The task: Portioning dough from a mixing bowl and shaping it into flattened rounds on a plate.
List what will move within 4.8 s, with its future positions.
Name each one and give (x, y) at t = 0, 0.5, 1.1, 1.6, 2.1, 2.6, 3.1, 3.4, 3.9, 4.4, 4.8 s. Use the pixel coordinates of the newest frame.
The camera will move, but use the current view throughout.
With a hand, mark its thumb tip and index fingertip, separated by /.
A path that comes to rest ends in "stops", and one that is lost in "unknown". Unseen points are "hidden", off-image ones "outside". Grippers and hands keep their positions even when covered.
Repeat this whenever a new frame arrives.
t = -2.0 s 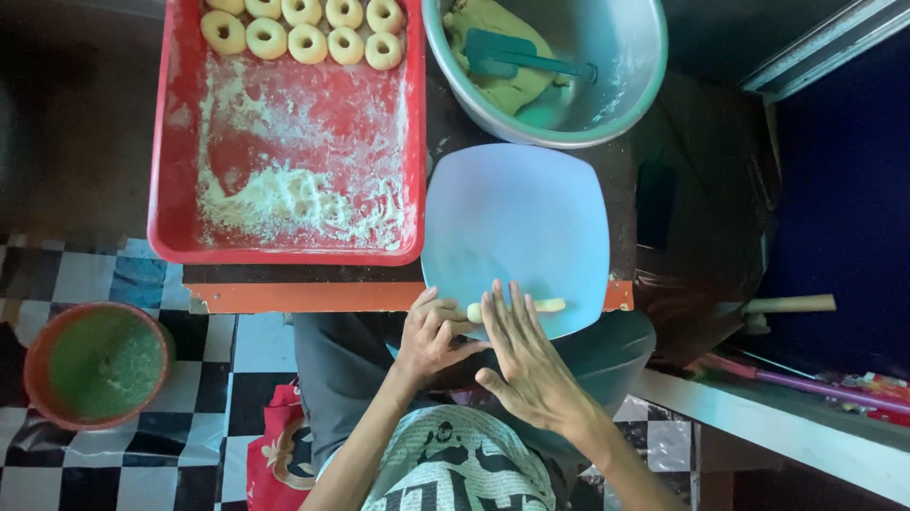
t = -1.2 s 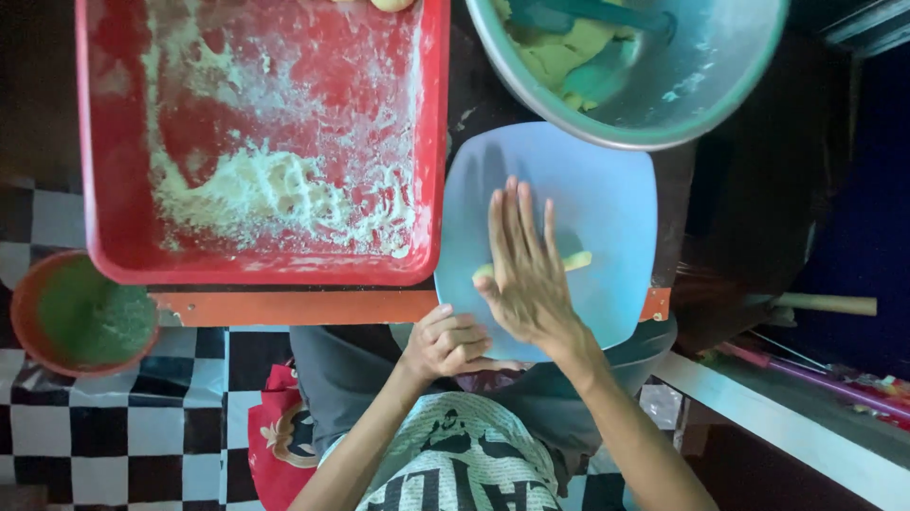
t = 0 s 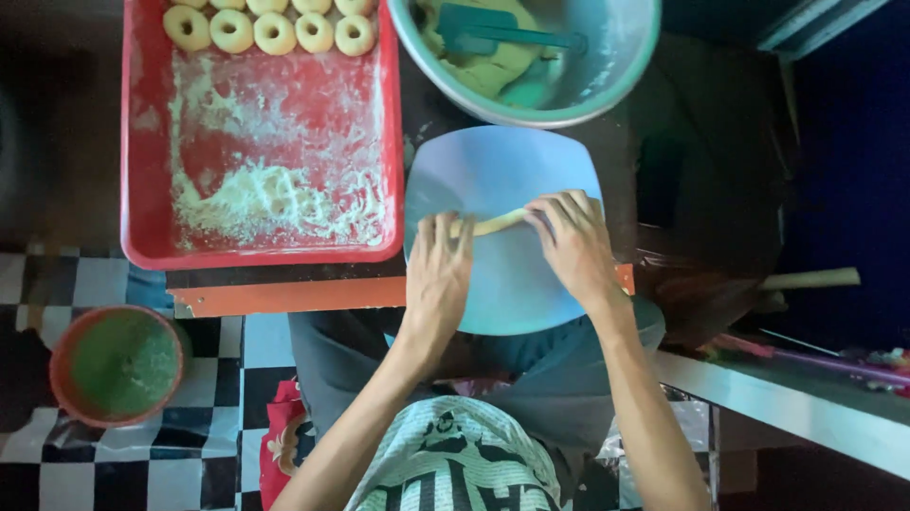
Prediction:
small piece of pale yellow dough: (496, 224) (508, 303) (493, 348) (504, 360) (488, 354) (500, 350) (482, 301) (479, 327) (482, 347) (500, 344) (484, 337)
left hand: (451, 242)/(470, 220) (492, 310)/(512, 291) (467, 342)/(490, 324) (475, 365)/(487, 327) (471, 370)/(481, 328) (475, 381)/(476, 341) (478, 337)/(471, 299) (475, 346)/(475, 310) (473, 358)/(483, 324) (489, 378)/(482, 356) (479, 360)/(452, 350)
right hand: (523, 218)/(528, 212) (505, 333)/(516, 327) (520, 371)/(531, 321) (521, 380)/(499, 329) (501, 369)/(495, 324) (509, 357)/(513, 336) (498, 335)/(501, 284) (496, 338)/(505, 312) (488, 378)/(489, 333) (508, 355)/(523, 358) (508, 354)/(504, 366)

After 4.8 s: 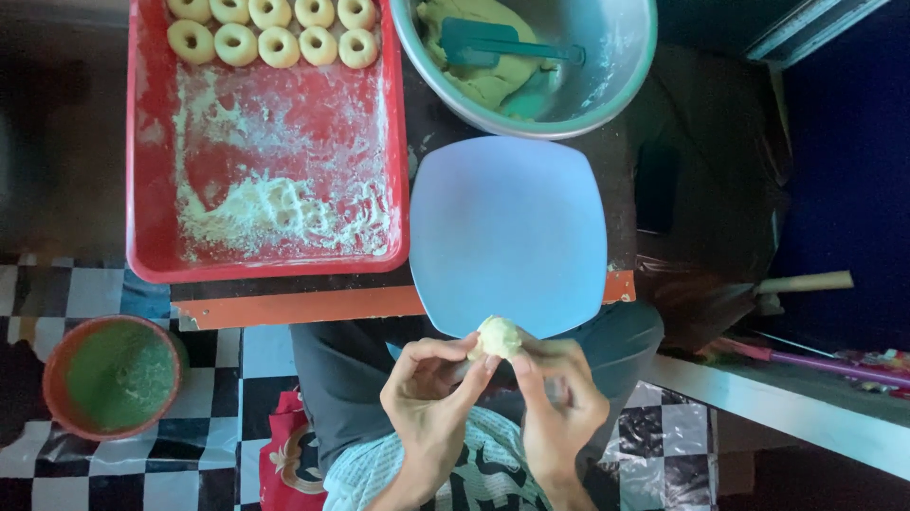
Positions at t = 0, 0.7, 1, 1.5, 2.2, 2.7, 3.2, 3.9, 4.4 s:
small piece of pale yellow dough: (496, 339) (478, 339) (501, 363) (517, 378) (506, 371) (506, 283) (500, 279) hidden hidden
left hand: (491, 363)/(464, 353) (492, 361)/(477, 319) (498, 374)/(499, 329) (520, 399)/(534, 358) (493, 383)/(498, 345) (486, 352)/(493, 335) (494, 327)/(491, 320) (490, 335)/(489, 334) (518, 351)/(499, 315)
right hand: (519, 356)/(515, 368) (488, 362)/(494, 351) (517, 384)/(518, 316) (517, 407)/(505, 359) (505, 399)/(500, 340) (531, 305)/(493, 266) (500, 311)/(495, 272) (440, 266)/(455, 204) (413, 187)/(418, 109)

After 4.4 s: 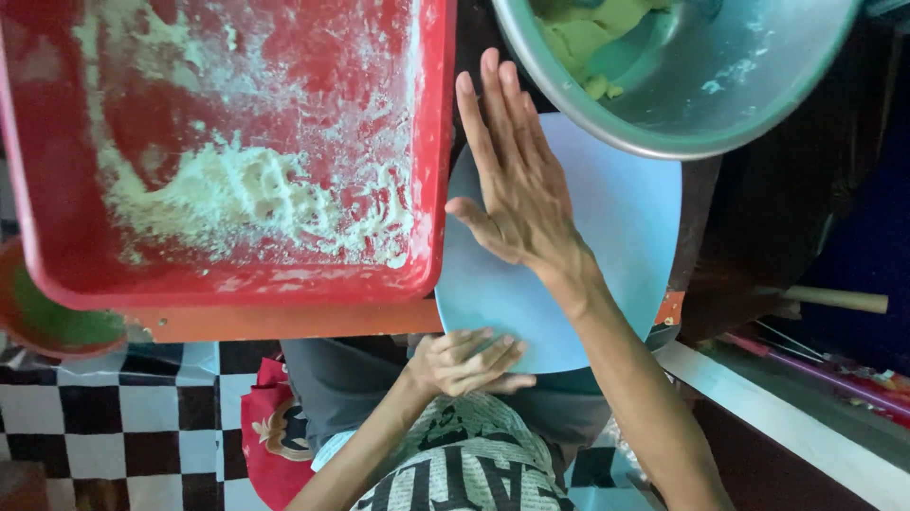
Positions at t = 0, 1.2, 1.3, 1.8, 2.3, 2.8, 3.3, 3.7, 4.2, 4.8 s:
small piece of pale yellow dough: hidden (556, 371) (562, 373) (541, 337) (539, 330) (537, 322) (535, 315) (555, 367) (551, 360) hidden
left hand: (535, 384)/(522, 349) (536, 379)/(530, 363) (536, 379)/(529, 361) (534, 373)/(523, 347) (528, 376)/(518, 349) (526, 362)/(530, 346) (522, 364)/(515, 343) (534, 372)/(523, 353) (530, 377)/(522, 355) (521, 368)/(505, 354)
right hand: (446, 214)/(463, 83) (541, 468)/(546, 365) (548, 471)/(551, 372) (523, 424)/(534, 325) (468, 305)/(495, 195) (447, 239)/(464, 106) (507, 367)/(507, 271) (533, 428)/(548, 359) (515, 425)/(547, 350) (484, 320)/(507, 227)

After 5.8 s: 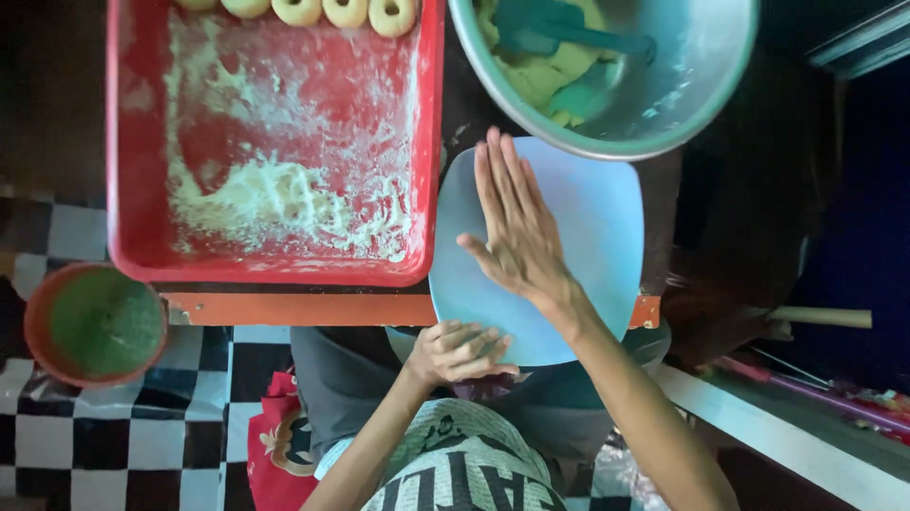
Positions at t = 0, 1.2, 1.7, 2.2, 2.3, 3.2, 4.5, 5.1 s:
small piece of pale yellow dough: hidden (542, 339) (506, 263) (520, 287) (523, 292) (548, 335) hidden hidden
right hand: (456, 249)/(476, 150) (521, 420)/(530, 345) (468, 283)/(478, 197) (433, 200)/(443, 102) (436, 205)/(447, 104) (517, 409)/(524, 328) (456, 240)/(466, 140) (449, 248)/(470, 143)

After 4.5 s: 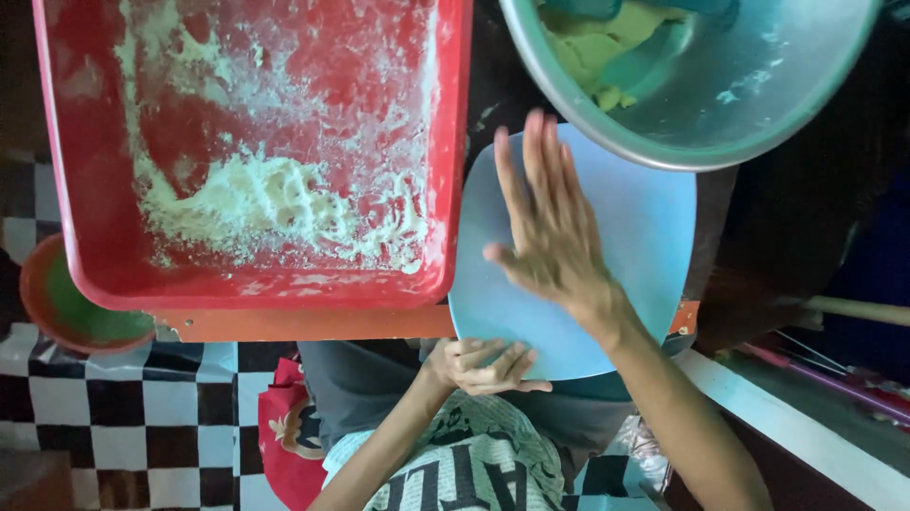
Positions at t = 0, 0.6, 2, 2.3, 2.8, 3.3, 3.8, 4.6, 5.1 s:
small piece of pale yellow dough: hidden hidden (583, 337) (567, 304) (572, 309) (576, 315) (582, 322) (586, 337) (573, 284)
right hand: (485, 264)/(498, 137) (476, 277)/(504, 145) (538, 410)/(563, 325) (518, 351)/(538, 263) (462, 207)/(482, 75) (471, 256)/(490, 134) (541, 379)/(544, 306) (542, 417)/(561, 344) (509, 327)/(544, 235)

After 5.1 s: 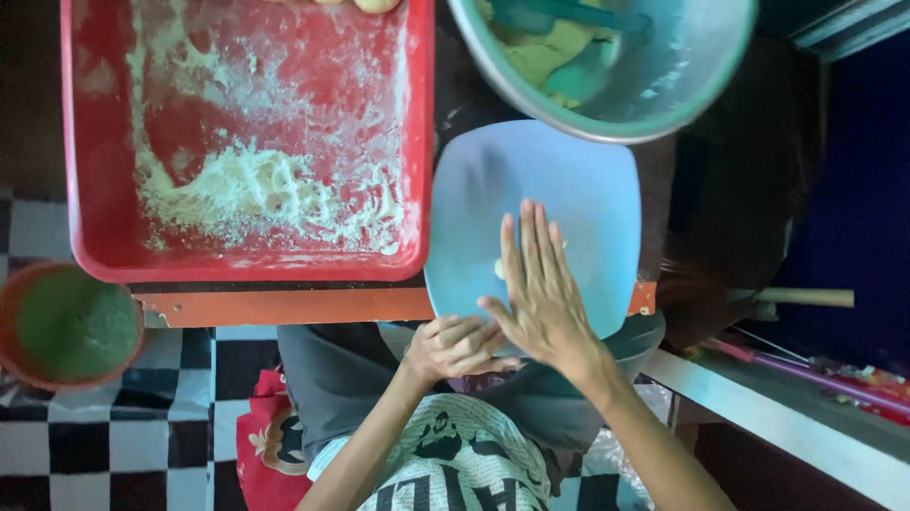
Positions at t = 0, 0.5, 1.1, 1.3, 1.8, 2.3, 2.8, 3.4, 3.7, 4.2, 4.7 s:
small piece of pale yellow dough: (530, 258) (527, 250) (523, 239) (539, 284) (555, 325) (551, 314) (532, 257) (529, 250) (528, 246) (526, 239) (544, 308)
left hand: (512, 359)/(505, 336) (524, 369)/(507, 329) (514, 358)/(507, 333) (505, 354)/(488, 333) (520, 360)/(508, 337) (520, 358)/(508, 335) (513, 359)/(506, 333) (527, 376)/(510, 331) (523, 369)/(507, 329) (514, 354)/(508, 327) (506, 351)/(500, 330)
right hand: (476, 302)/(503, 217) (439, 190)/(452, 87) (460, 277)/(480, 180) (492, 349)/(504, 266) (521, 403)/(535, 333) (517, 392)/(534, 327) (486, 302)/(498, 222) (443, 186)/(448, 83) (440, 194)/(454, 90) (462, 263)/(481, 179) (500, 374)/(515, 302)

